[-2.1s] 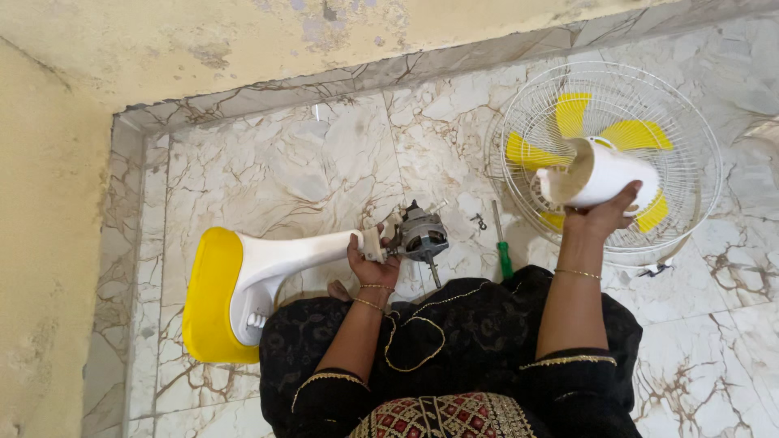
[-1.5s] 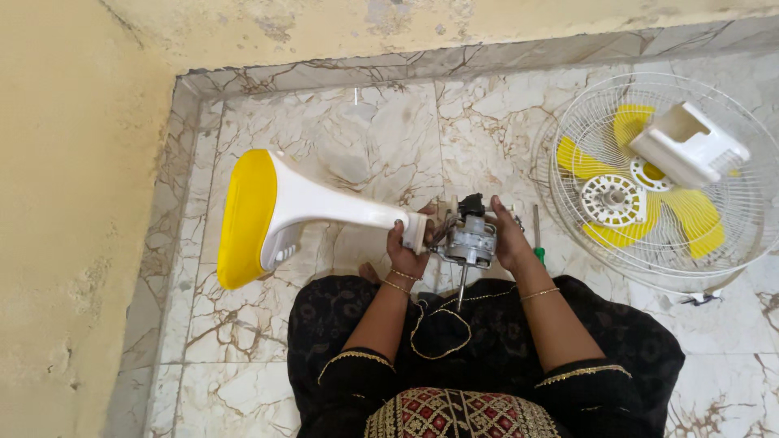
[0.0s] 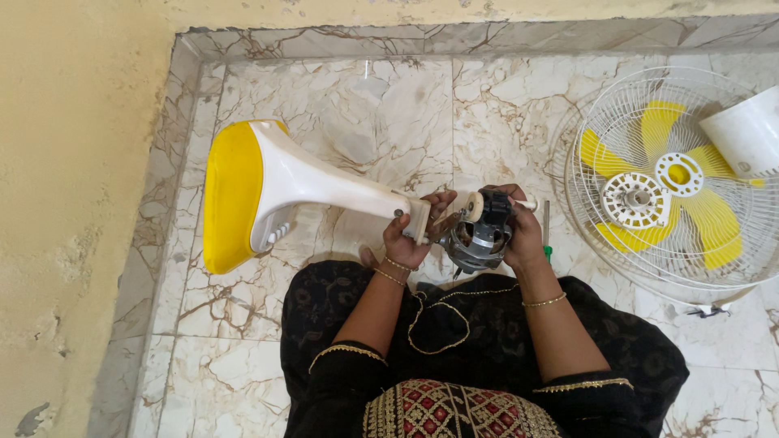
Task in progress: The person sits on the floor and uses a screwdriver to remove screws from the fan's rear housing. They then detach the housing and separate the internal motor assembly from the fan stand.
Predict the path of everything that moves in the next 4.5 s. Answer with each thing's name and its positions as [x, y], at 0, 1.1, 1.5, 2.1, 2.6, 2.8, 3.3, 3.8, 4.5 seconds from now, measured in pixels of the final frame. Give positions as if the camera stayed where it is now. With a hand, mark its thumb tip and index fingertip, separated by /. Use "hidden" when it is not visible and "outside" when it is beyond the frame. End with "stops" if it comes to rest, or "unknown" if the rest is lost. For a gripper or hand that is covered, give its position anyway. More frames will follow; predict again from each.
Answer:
white and yellow fan stand: [287, 186] [309, 187] [314, 182] [292, 212] [267, 260] [268, 278] [272, 286] [273, 273] [261, 204]
grey metal fan motor: [475, 243] [480, 240] [482, 246] [476, 210] [421, 162] [403, 157] [403, 160] [424, 167] [475, 211]
black gearbox with white knob: [493, 207] [533, 189] [571, 179] [453, 253] [408, 223] [418, 213] [426, 228] [439, 237] [439, 237]
left hand: [404, 215]/[435, 199] [406, 204]/[446, 205] [410, 206]/[451, 211] [396, 198]/[432, 192] [347, 193]/[373, 167] [334, 196]/[357, 167] [338, 202]/[361, 176] [365, 200]/[380, 176] [410, 223]/[432, 178]
right hand: [509, 199]/[497, 194] [511, 190]/[500, 185] [514, 190]/[513, 172] [455, 277]/[440, 280] [466, 244]/[467, 237] [468, 231]/[471, 225] [460, 236]/[458, 219] [490, 208]/[476, 205] [482, 236]/[478, 187]

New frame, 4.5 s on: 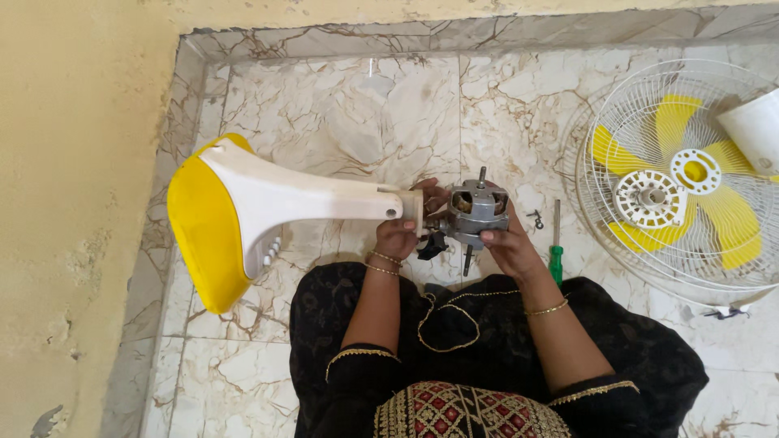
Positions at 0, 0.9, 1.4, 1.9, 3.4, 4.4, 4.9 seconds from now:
white and yellow fan stand: [263, 207] [279, 224] [273, 225] [268, 223] [299, 216] [306, 213] [306, 214]
grey metal fan motor: [478, 212] [466, 233] [459, 220] [460, 210] [468, 230] [475, 235] [475, 232]
left hand: [412, 225]/[435, 178] [412, 219]/[429, 174] [391, 213]/[409, 178] [405, 217]/[414, 175] [418, 198]/[439, 190] stops
right hand: [485, 237]/[483, 187] [479, 225]/[500, 176] [494, 207]/[480, 206] [496, 202]/[470, 206] [478, 214]/[489, 189] [483, 212]/[487, 201] [490, 211]/[487, 207]

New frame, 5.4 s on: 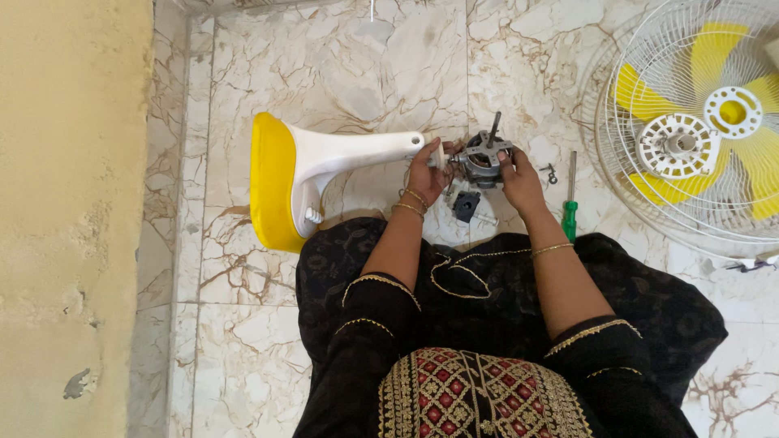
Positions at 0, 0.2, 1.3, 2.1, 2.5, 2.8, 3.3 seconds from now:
white and yellow fan stand: [310, 164] [315, 164] [339, 155] stops
black gearbox with white knob: [465, 206] [465, 206] [484, 229] [502, 200] [499, 155] [506, 151] [506, 145]
left hand: [436, 139]/[449, 145] [439, 143]/[452, 151] [472, 174]/[474, 183] [478, 196]/[475, 170] [495, 199]/[487, 158] [490, 194]/[489, 160] [469, 179]/[472, 160]
right hand: [501, 154]/[505, 150] [504, 155]/[503, 156] [481, 199]/[488, 205] [533, 153]/[515, 178] [520, 165]/[519, 142] [507, 159]/[517, 136] [500, 160]/[521, 130]

